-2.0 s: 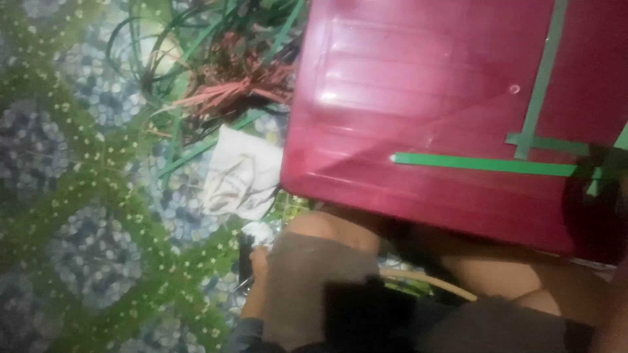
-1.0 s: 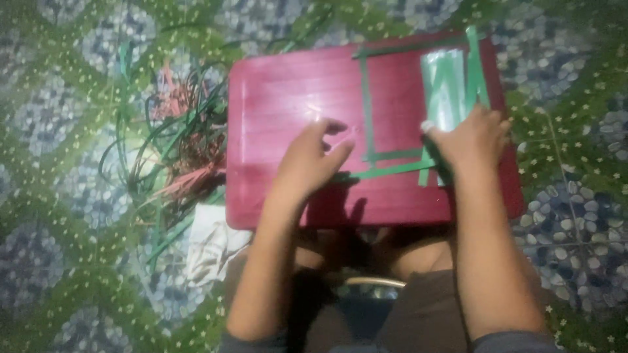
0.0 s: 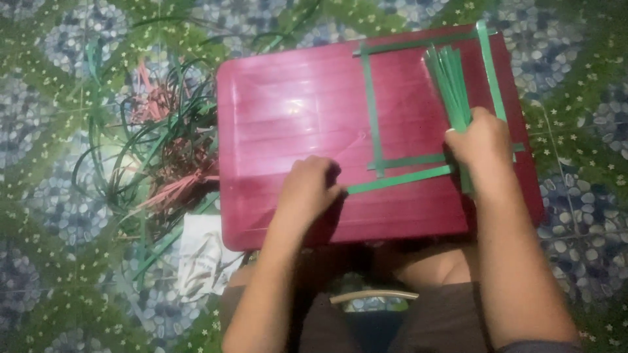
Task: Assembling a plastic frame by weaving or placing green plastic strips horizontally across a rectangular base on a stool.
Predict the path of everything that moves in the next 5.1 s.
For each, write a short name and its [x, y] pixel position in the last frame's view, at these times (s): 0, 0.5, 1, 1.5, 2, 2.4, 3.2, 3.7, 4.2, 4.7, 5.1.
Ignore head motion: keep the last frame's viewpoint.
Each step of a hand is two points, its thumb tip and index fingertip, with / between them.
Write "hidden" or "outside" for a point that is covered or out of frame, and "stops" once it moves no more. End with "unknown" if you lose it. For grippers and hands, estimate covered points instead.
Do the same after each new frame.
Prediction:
green plastic strip: [392, 181] [382, 185] [417, 132] [411, 142] [401, 144] [366, 147] [359, 165] [350, 164] [350, 178] [302, 161] [308, 163]
bundle of green plastic strips: [456, 110] [454, 115] [455, 125] stops
left hand: [341, 189]/[337, 170] [329, 219]/[333, 217] [345, 173]/[347, 161] [330, 165]/[330, 154] [317, 156]/[318, 151] [330, 159]/[332, 157] [348, 163]/[347, 166] [343, 164]/[337, 166] [343, 174]/[338, 177] [347, 169]/[347, 175] [341, 164]/[338, 169]
right hand: [452, 135]/[469, 122] [452, 124]/[479, 104] [408, 149]/[394, 147] [392, 152]/[386, 141] [393, 153]/[395, 140] [393, 155]/[424, 114] [378, 166]/[370, 167] [376, 164]/[371, 168] [378, 175]/[365, 180] [371, 176]/[364, 179] [377, 173]/[371, 168]

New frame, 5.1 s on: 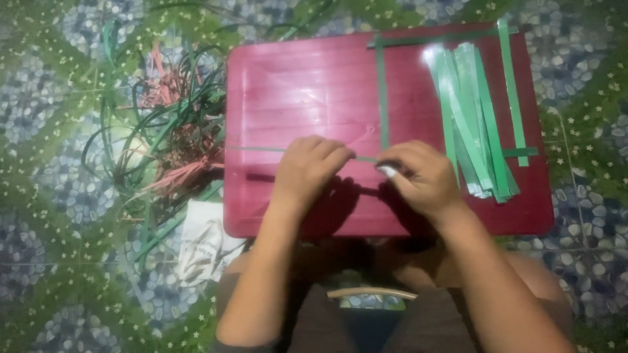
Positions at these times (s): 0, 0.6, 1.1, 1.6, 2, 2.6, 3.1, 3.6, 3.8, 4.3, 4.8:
green plastic strip: [314, 153] [318, 158] [302, 151] [307, 162] [314, 164] [340, 157] [369, 128] [395, 127] [403, 139] [381, 150] [372, 159]
left hand: [348, 155]/[344, 159] [356, 161]/[355, 166] [358, 167]/[358, 173] [359, 166]/[363, 170] [363, 170]/[367, 176] [342, 161]/[348, 162] [298, 143]/[300, 136] [316, 144]/[319, 139] [335, 159]/[336, 149] [347, 161]/[355, 156] [351, 161]/[358, 162]
right hand: [384, 166]/[378, 160] [383, 169]/[378, 164] [380, 172]/[374, 172] [388, 174]/[385, 168] [391, 180]/[389, 174] [412, 165]/[403, 157] [454, 133]/[449, 119] [439, 131]/[445, 108] [419, 140]/[421, 125] [408, 149]/[470, 97] [386, 161]/[396, 163]

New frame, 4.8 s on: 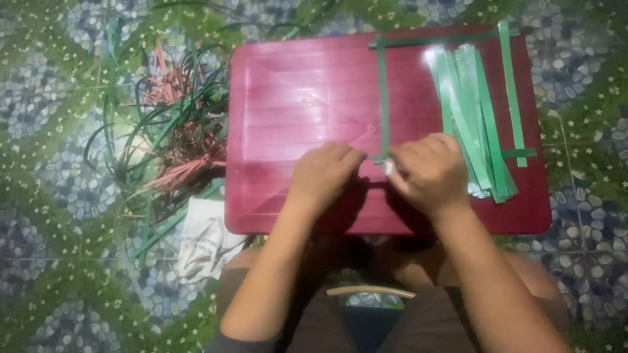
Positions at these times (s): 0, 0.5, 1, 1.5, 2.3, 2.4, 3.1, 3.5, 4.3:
green plastic strip: [373, 158] [374, 161] [374, 161] [370, 158] [371, 160] [372, 159] [370, 157] [368, 157] [366, 134]
left hand: [352, 159]/[359, 160] [357, 163]/[360, 165] [358, 163]/[355, 166] [350, 160]/[350, 163] [354, 165]/[356, 165] [355, 164]/[357, 166] [352, 160]/[354, 163] [349, 159]/[352, 162] [295, 138]/[294, 130]
right hand: [386, 159]/[396, 162] [385, 162]/[394, 160] [383, 161]/[393, 157] [383, 162]/[394, 158] [386, 161]/[390, 160] [385, 161]/[389, 158] [389, 157]/[397, 160] [391, 157]/[398, 159] [446, 141]/[439, 125]

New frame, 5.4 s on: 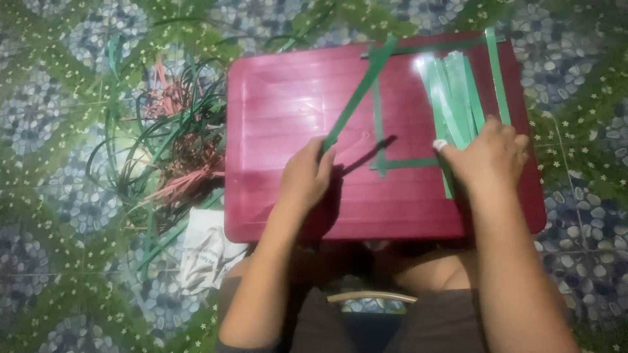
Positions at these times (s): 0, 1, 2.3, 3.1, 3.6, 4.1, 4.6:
bundle of green plastic strips: [457, 118] [407, 112] [308, 145] [259, 125] [257, 126] [252, 131] [252, 131]
square green strip frame: [378, 110] [378, 110] [378, 110] [376, 104] [355, 123] [340, 134] [335, 133]
left hand: [331, 151]/[331, 146] [363, 162]/[360, 143] [316, 156]/[311, 162] [268, 158]/[249, 150] [265, 154]/[247, 148] [302, 144]/[287, 135] [327, 156]/[314, 144]
right hand: [436, 140]/[494, 118] [407, 152]/[415, 137] [364, 182]/[359, 164] [385, 169]/[388, 157] [366, 190]/[368, 183] [458, 139]/[467, 128] [452, 139]/[463, 128]

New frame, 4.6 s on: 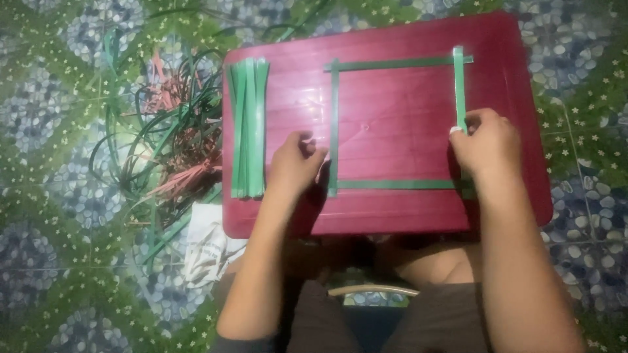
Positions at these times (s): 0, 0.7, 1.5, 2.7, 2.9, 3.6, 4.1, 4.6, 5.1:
square green strip frame: [334, 125] [303, 123] stops
green plastic strip: hidden hidden hidden [410, 142] [425, 134] [414, 141] [398, 141] [340, 157] [348, 163]
left hand: [324, 149]/[311, 136] [307, 153]/[294, 137] [247, 162]/[239, 148] [330, 165]/[335, 157] [293, 146]/[295, 139] [287, 156]/[289, 149] [307, 151]/[308, 154] [275, 159]/[280, 162] [284, 164]/[287, 162]
right hand: [454, 129]/[466, 117] [443, 120]/[443, 105] [470, 108]/[466, 95] [408, 129]/[400, 131] [434, 116]/[422, 125] [414, 123]/[409, 131] [416, 126]/[409, 130] [454, 123]/[453, 126] [447, 129]/[448, 136]

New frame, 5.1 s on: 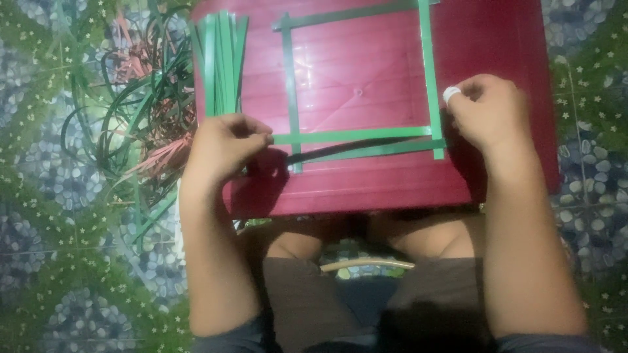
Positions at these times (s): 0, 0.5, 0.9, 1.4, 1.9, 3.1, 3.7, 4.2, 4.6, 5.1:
green plastic strip: [339, 135] [334, 131] [367, 86] [382, 83] [396, 92] [361, 125] [360, 127] stops
left hand: [265, 139]/[269, 137] [265, 133]/[269, 130] [259, 103]/[261, 93] [270, 105]/[268, 95] [309, 122]/[309, 111] [346, 130]/[345, 127] [342, 130]/[345, 126] [346, 135]/[349, 130] [350, 144]/[353, 132] [345, 144]/[351, 134]
right hand: [452, 92]/[451, 101] [453, 90]/[453, 94] [435, 96]/[425, 71] [426, 82]/[422, 71] [418, 93]/[410, 77] [378, 123]/[387, 121] [381, 122]/[390, 126] [385, 124]/[395, 138] [378, 122]/[387, 130] [378, 125]/[385, 134]

